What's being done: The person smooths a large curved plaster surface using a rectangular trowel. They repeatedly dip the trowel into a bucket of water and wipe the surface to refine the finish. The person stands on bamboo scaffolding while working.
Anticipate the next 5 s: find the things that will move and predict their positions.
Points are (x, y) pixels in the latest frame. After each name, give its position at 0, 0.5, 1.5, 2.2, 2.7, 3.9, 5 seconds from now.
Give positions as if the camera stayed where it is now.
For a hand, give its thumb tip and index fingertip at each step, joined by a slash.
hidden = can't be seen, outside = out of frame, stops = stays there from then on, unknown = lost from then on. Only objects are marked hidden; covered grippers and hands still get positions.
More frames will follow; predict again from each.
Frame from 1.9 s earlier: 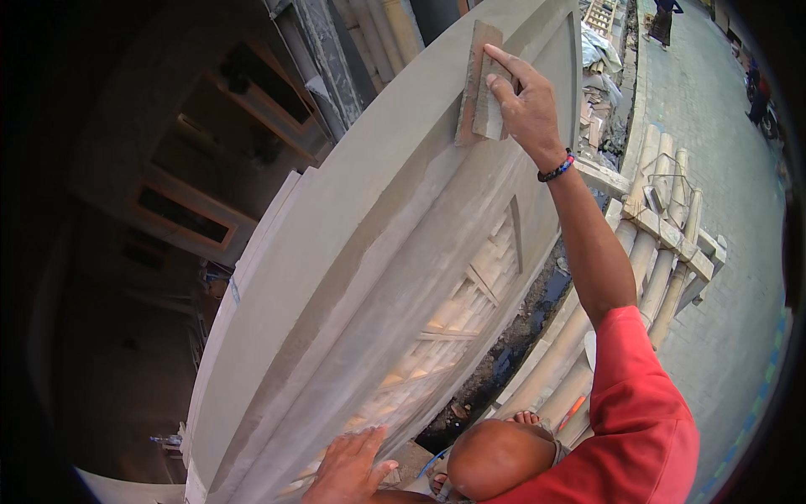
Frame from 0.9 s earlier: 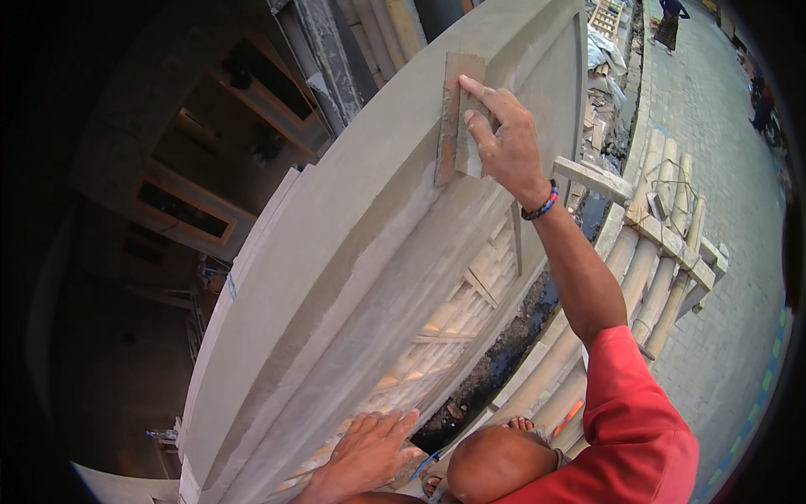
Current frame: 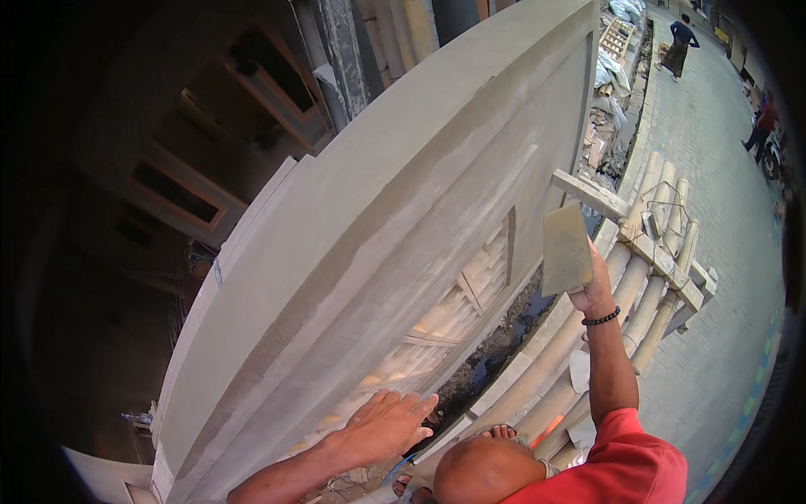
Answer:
rectangular trowel with wooden handle: (567, 249) (557, 57) (542, 84) (470, 137) (498, 382) (474, 381) (507, 391)
left hand: (427, 433)/(427, 401) (400, 447)/(401, 421) (396, 448)/(394, 421) (397, 454)/(402, 425) (364, 455)/(364, 443) outside (151, 445)/(149, 445)
right hand: (572, 241)/(565, 217) (574, 53)/(551, 15) (547, 86)/(549, 50) (475, 150)/(482, 112) (501, 387)/(498, 364) (479, 382)/(463, 366) (512, 397)/(503, 375)

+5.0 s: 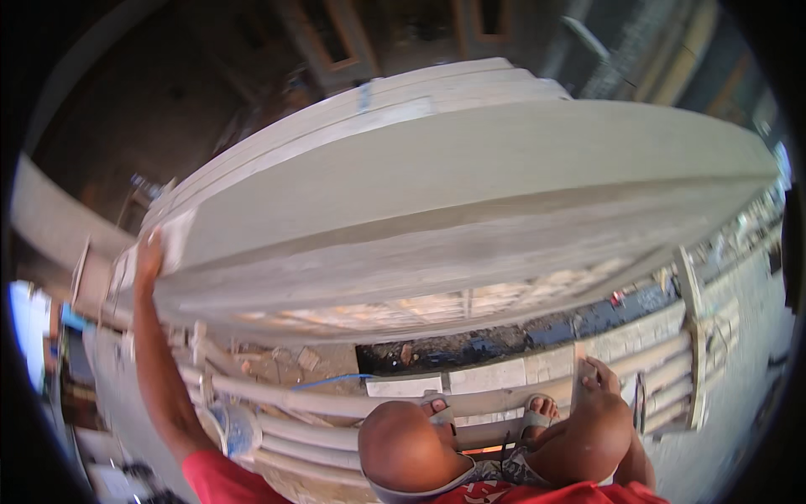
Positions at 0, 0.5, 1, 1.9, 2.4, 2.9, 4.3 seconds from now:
rectangular trowel with wooden handle: (582, 374) (581, 390) (605, 439) hidden hidden hidden (176, 261)
right hand: (584, 382)/(587, 359) (585, 400)/(590, 381) (608, 439)/(611, 424) unknown

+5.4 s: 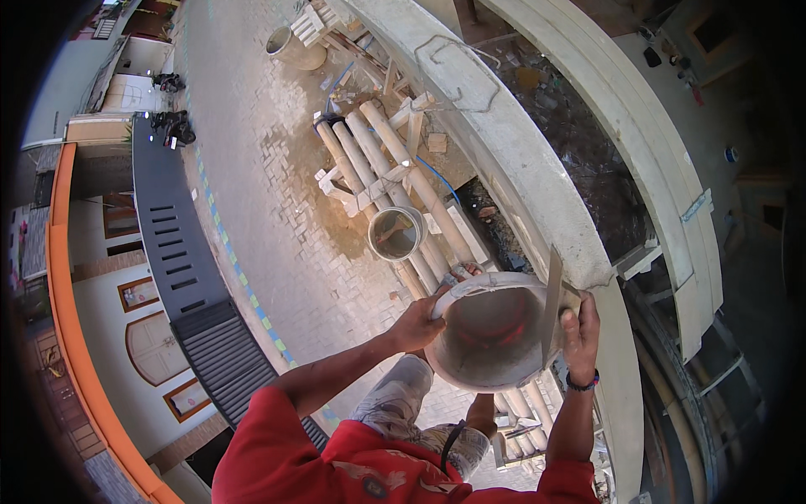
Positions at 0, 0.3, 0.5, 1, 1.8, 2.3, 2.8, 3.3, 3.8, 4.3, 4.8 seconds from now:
rectangular trowel with wooden handle: (554, 305) (512, 392) (482, 403) (512, 403) (532, 457) (490, 486) (463, 490) (464, 500) (453, 497) (464, 495) (474, 495)
white bucket with wide rim: (490, 331) (505, 344) (511, 356) (509, 384) (543, 452) (488, 486) (465, 487) (474, 497) (460, 487) (475, 489) (488, 473)
blue and white water bucket: (397, 234) (397, 234) (397, 234) (392, 234) (406, 288) (522, 383) (568, 451) (556, 459) (562, 469) (559, 464) (546, 459)
left hand: (441, 323)/(453, 302) (455, 329)/(453, 303) (418, 279)/(403, 270) (380, 251)/(384, 246) (363, 311)/(365, 298) (467, 379)/(489, 353) (536, 455)/(560, 426) (536, 456)/(558, 430) (552, 461)/(576, 440) (563, 447)/(573, 439) (544, 445)/(557, 439)
right hand: (572, 313)/(573, 289) (531, 398)/(519, 381) (497, 406)/(490, 396) (521, 406)/(515, 402) (536, 463)/(527, 457) (489, 493)/(484, 485) (465, 498)/(461, 488) outside/(461, 499) (454, 503)/(452, 494) (463, 500)/(463, 493) (469, 503)/(470, 496)

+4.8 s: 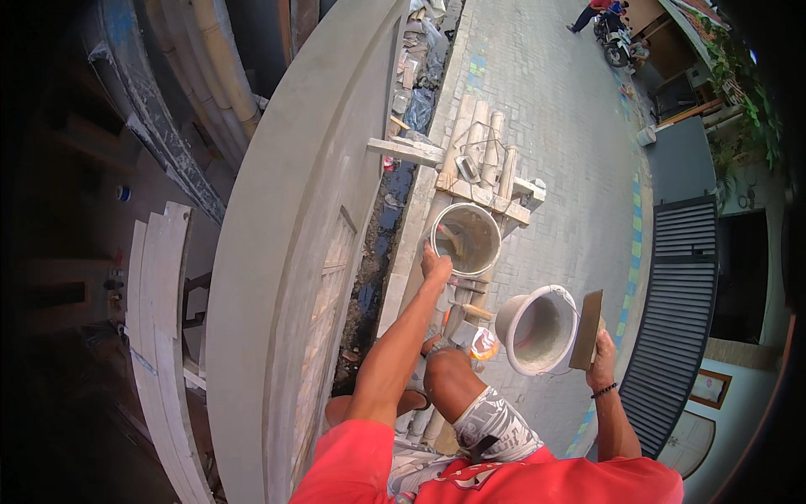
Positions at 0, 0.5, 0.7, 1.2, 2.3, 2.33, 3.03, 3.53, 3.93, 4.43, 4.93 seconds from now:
rectangular trowel with wooden handle: (587, 330) (568, 280) (583, 264) (590, 282) (482, 300) (481, 300) (464, 203) (464, 201) (456, 194) (352, 141) (354, 124)
white bucket with wide rim: (539, 330) (518, 299) (520, 284) (525, 295) (459, 295) (460, 295) (463, 287) stops
blue and white water bucket: (465, 241) (467, 215) stops
left hand: (449, 260)/(430, 238) (466, 218)/(443, 203) (467, 220)/(447, 206) (470, 246)/(462, 231) (429, 288)/(432, 270) (428, 288)/(431, 271) (427, 284)/(411, 265) (364, 320)/(364, 298) (313, 333)/(316, 321) (318, 332)/(320, 319) (321, 332)/(321, 317)
right hand: (603, 334)/(591, 332) (573, 294)/(570, 282) (579, 281)/(578, 266) (599, 295)/(596, 276) (495, 297)/(491, 292) (492, 295)/(489, 289) (462, 210)/(467, 209) (464, 207)/(469, 206) (466, 202)/(462, 170) (369, 136)/(355, 110) (368, 126)/(355, 98)

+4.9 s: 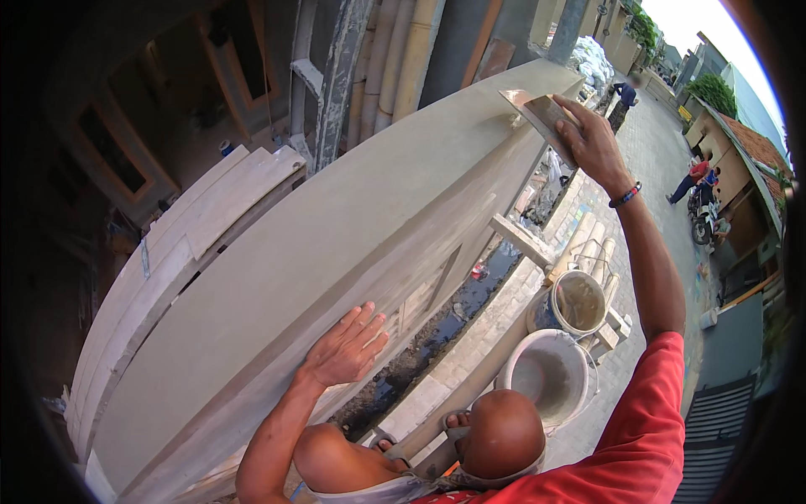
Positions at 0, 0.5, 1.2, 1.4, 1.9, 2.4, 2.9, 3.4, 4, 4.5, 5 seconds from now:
rectangular trowel with wooden handle: (543, 123) (523, 126) (540, 135) (470, 186) (519, 144) (527, 186) (459, 232) (466, 227) (526, 162) (563, 155) (505, 162)
left hand: (370, 355)/(383, 336) (368, 358)/(380, 338) (366, 358)/(380, 340) (360, 360)/(374, 341) (359, 358)/(373, 339) (354, 357)/(369, 341) (354, 359)/(367, 342) (352, 360)/(367, 343) (355, 358)/(370, 341) (361, 362)/(372, 341) (361, 360)/(375, 342)
right hand: (558, 127)/(551, 102) (543, 135)/(534, 104) (555, 138)/(549, 113) (501, 190)/(485, 159) (531, 145)/(523, 119) (529, 191)/(552, 168) (464, 235)/(486, 209) (475, 225)/(495, 199) (523, 169)/(539, 151) (574, 165)/(579, 140) (525, 164)/(512, 138)

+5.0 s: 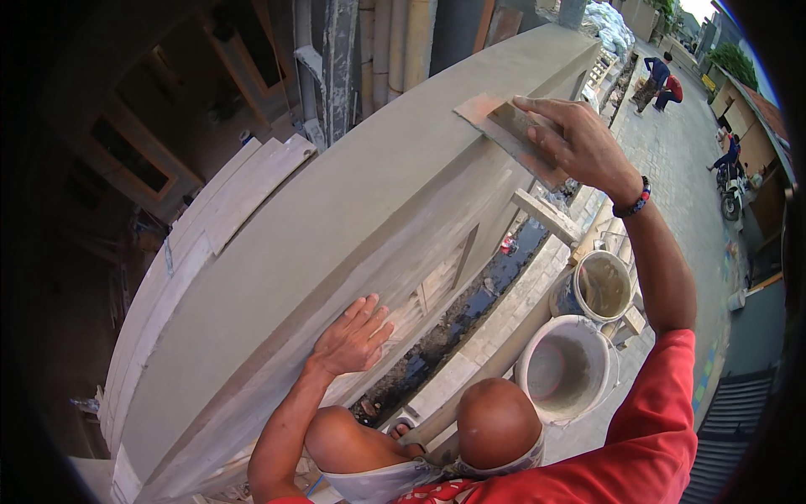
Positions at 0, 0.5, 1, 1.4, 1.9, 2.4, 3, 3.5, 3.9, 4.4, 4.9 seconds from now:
rectangular trowel with wooden handle: (514, 136) (580, 149) (476, 184) (515, 114) (513, 120) (498, 133) (490, 175) (500, 174) (516, 128) (569, 98) (450, 201)
right hand: (536, 138)/(520, 109) (578, 147)/(593, 124) (489, 194)/(509, 169) (522, 132)/(542, 114) (517, 142)/(537, 122) (505, 156)/(523, 135) (505, 177)/(521, 155) (514, 170)/(528, 149) (527, 140)/(541, 124) (594, 96)/(586, 70) (509, 182)/(482, 138)

